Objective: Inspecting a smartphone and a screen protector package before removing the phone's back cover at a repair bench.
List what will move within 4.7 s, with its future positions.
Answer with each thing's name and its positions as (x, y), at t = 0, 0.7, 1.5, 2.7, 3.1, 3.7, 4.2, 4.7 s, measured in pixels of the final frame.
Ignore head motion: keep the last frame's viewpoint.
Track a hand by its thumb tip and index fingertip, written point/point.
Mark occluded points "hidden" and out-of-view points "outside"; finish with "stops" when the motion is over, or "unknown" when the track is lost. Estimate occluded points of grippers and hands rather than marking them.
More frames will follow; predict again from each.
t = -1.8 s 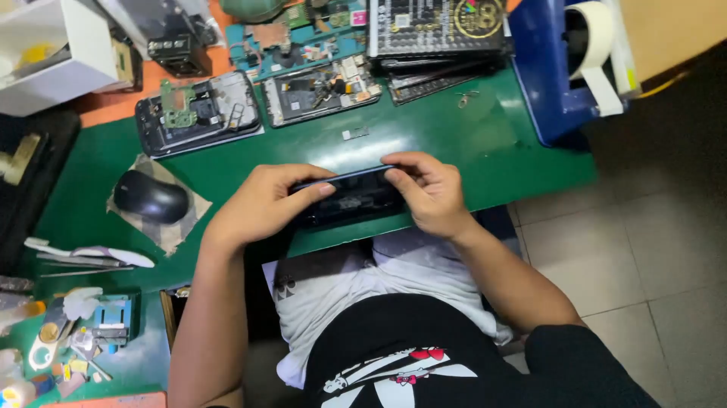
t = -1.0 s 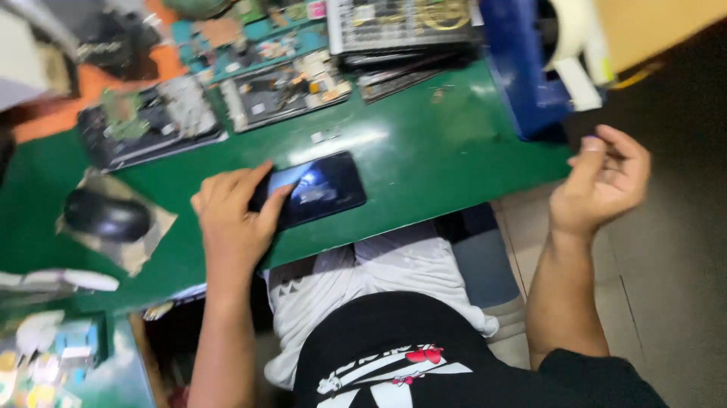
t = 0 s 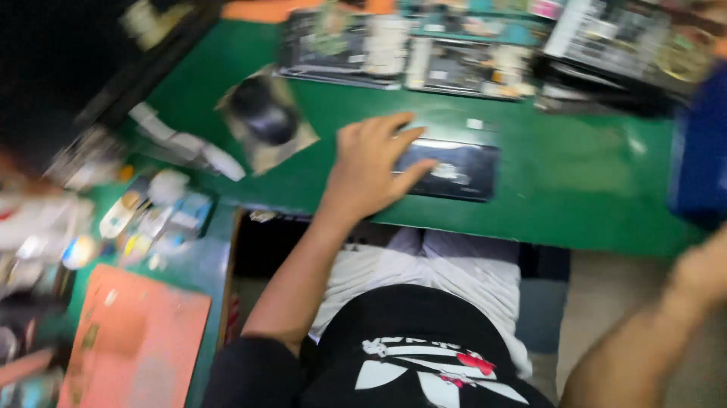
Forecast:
black and gold screen protector card: hidden hidden hidden outside (708, 194) (711, 184) (588, 212) (624, 178)
left hand: (433, 162)/(422, 131) (695, 196)/outside (684, 173)/outside (713, 164)/outside (715, 232)/outside (649, 216)/(688, 190) (513, 203)/(526, 188) (425, 175)/(428, 136)
right hand: outside (654, 166)/(717, 176) (707, 197)/(711, 172) outside (689, 214)/(698, 212) outside (688, 218)/outside (596, 188)/(597, 195)

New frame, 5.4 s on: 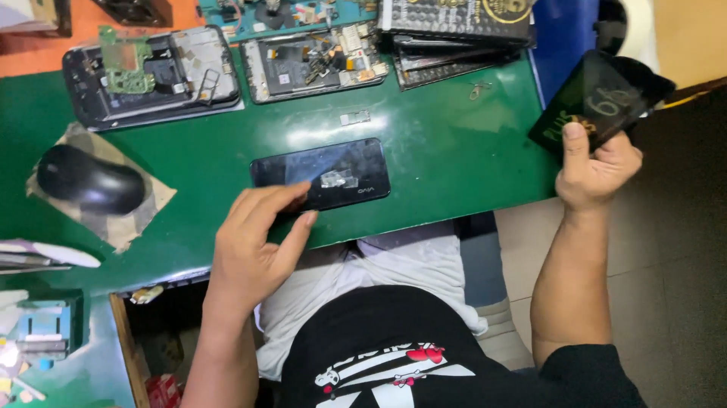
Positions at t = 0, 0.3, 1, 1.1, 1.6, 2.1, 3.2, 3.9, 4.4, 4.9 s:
dark blue Vivo smartphone: (320, 177) (320, 177) (331, 173) (333, 174) (334, 174) (334, 174) (350, 192) (355, 228) (365, 215) (363, 216)
black and gold screen protector card: (600, 104) (603, 122) (463, 86) (457, 89) (452, 94) (457, 89) (531, 132) (422, 321) (466, 205) (426, 145)
left hand: (311, 215)/(306, 188) (326, 217)/(290, 151) (330, 216)/(322, 144) (331, 217)/(321, 143) (332, 216)/(321, 143) (332, 216)/(321, 143) (343, 219)/(324, 186) (369, 248)/(378, 177) (366, 240)/(371, 173) (363, 232)/(370, 167)
right hand: (572, 123)/(571, 130) (569, 146)/(575, 140) (414, 146)/(433, 136) (409, 145)/(430, 139) (404, 144)/(424, 137) (404, 144)/(424, 139) (416, 154)/(418, 154) (408, 218)/(396, 217) (410, 191)/(392, 166) (378, 151)/(384, 146)

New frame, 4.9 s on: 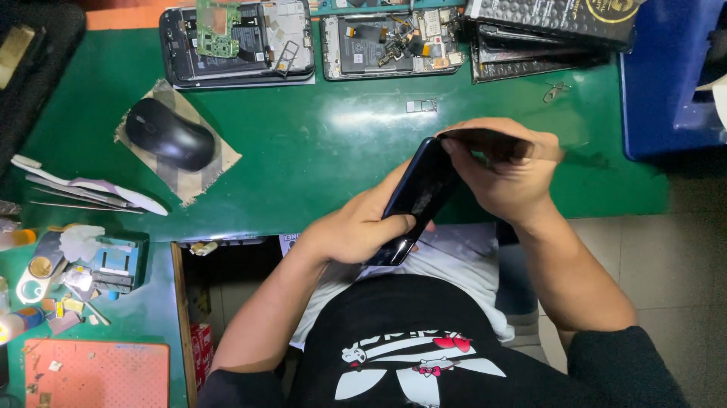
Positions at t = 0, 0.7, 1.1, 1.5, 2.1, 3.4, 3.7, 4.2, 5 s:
dark blue Vivo smartphone: (413, 204) (418, 211) (377, 141) (338, 171) (336, 158) (333, 143) (320, 156) (324, 156) (338, 125)
black and gold screen protector card: (498, 141) (536, 76) (553, 101) (511, 112) (481, 111) (460, 91) (479, 106) (497, 121) (500, 116)
left hand: (414, 220)/(430, 156) (400, 207)/(432, 168) (348, 216)/(363, 138) (364, 177)/(341, 122) (359, 173)/(364, 129) (301, 133)/(336, 91) (290, 155)/(308, 106) (297, 157)/(307, 106) (320, 140)/(324, 68)
right hand: (444, 140)/(452, 136) (469, 144)/(479, 136) (466, 154)/(481, 144) (429, 160)/(442, 153) (418, 173)/(426, 168) (417, 158)/(408, 150) (410, 162)/(405, 172) (409, 161)/(405, 173) (427, 167)/(434, 157)

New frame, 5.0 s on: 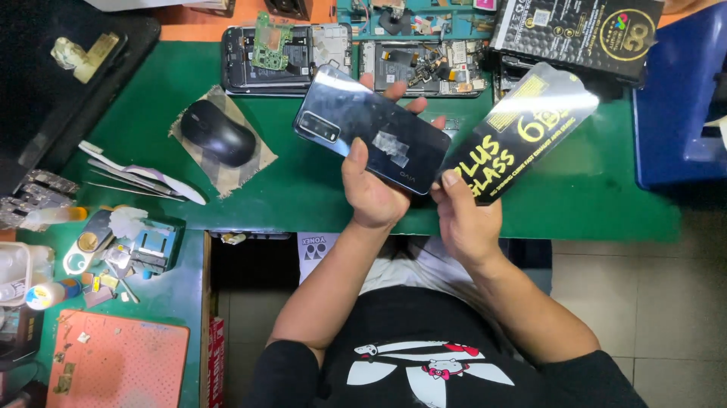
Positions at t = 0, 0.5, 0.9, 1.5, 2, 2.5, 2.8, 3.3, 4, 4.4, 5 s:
dark blue Vivo smartphone: (371, 130) (352, 140) (345, 138) (347, 145) (343, 143) (377, 128) (455, 164) (450, 164) (428, 162) (415, 160) (417, 159)
black and gold screen protector card: (517, 134) (502, 135) (481, 146) (501, 133) (496, 148) (520, 148) (644, 93) (641, 123) (575, 101) (535, 137) (530, 133)
left hand: (355, 140)/(363, 81) (338, 138)/(340, 90) (332, 138)/(332, 92) (337, 147)/(335, 99) (328, 148)/(329, 99) (370, 150)/(366, 104) (378, 179)/(415, 126) (439, 178)/(419, 143) (438, 165)/(408, 157) (423, 164)/(403, 147) (426, 161)/(405, 147)
right hand: (447, 176)/(454, 167) (424, 173)/(420, 195) (412, 185)/(408, 210) (425, 170)/(423, 195) (416, 180)/(407, 207) (452, 174)/(438, 202) (549, 143)/(548, 160) (521, 142)/(511, 157) (477, 135)/(473, 153) (454, 158)/(456, 188) (452, 171)/(455, 198)

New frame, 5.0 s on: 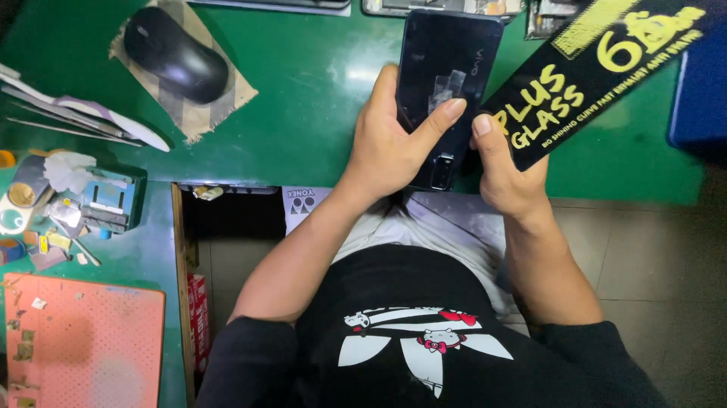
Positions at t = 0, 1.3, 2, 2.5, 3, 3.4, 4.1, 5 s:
dark blue Vivo smartphone: (444, 101) (437, 95) (432, 98) (425, 102) (423, 96) (419, 94) (449, 107) (463, 129)
black and gold screen protector card: (591, 70) (589, 85) (569, 68) (529, 79) (530, 71) (537, 70) (559, 65) (621, 43)
left hand: (457, 103)/(428, 83) (458, 91)/(422, 81) (459, 128)/(419, 85) (456, 116)/(413, 81) (457, 105)/(414, 77) (450, 104)/(410, 75) (475, 129)/(436, 88) (483, 155)/(447, 109)
right hand: (482, 117)/(479, 151) (471, 143)/(475, 125) (477, 127)/(468, 121) (454, 133)/(451, 116) (456, 130)/(448, 113) (459, 133)/(451, 122) (482, 125)/(471, 118) (524, 108)/(514, 93)

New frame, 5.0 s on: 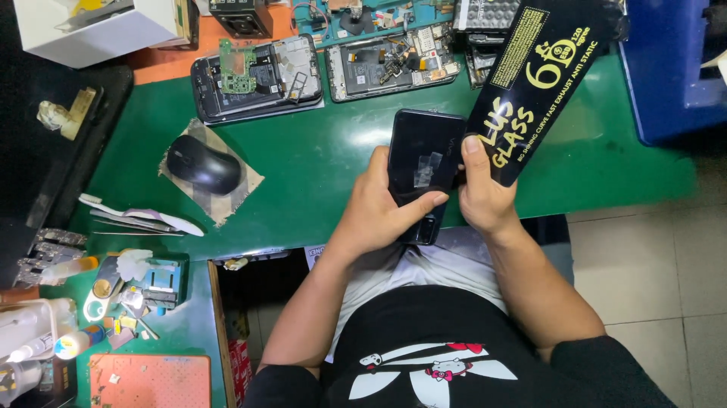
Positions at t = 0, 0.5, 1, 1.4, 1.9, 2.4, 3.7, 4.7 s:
dark blue Vivo smartphone: (421, 176) (407, 169) (399, 167) (375, 157) (374, 156) (397, 128) (366, 128) (344, 140)
black and gold screen protector card: (538, 82) (518, 98) (507, 104) (482, 120) (483, 119) (506, 108) (494, 113) (497, 113)
left hand: (442, 193)/(406, 163) (425, 182)/(394, 160) (414, 176)/(385, 157) (396, 158)/(368, 142) (388, 157)/(364, 143) (419, 168)/(377, 117) (368, 158)/(358, 133) (331, 156)/(388, 127)
right hand: (478, 146)/(465, 137) (452, 151)/(442, 185) (439, 159)/(435, 191) (426, 177)/(425, 182) (425, 180)/(422, 178) (442, 166)/(436, 152) (416, 185)/(408, 190) (413, 176)/(403, 171)

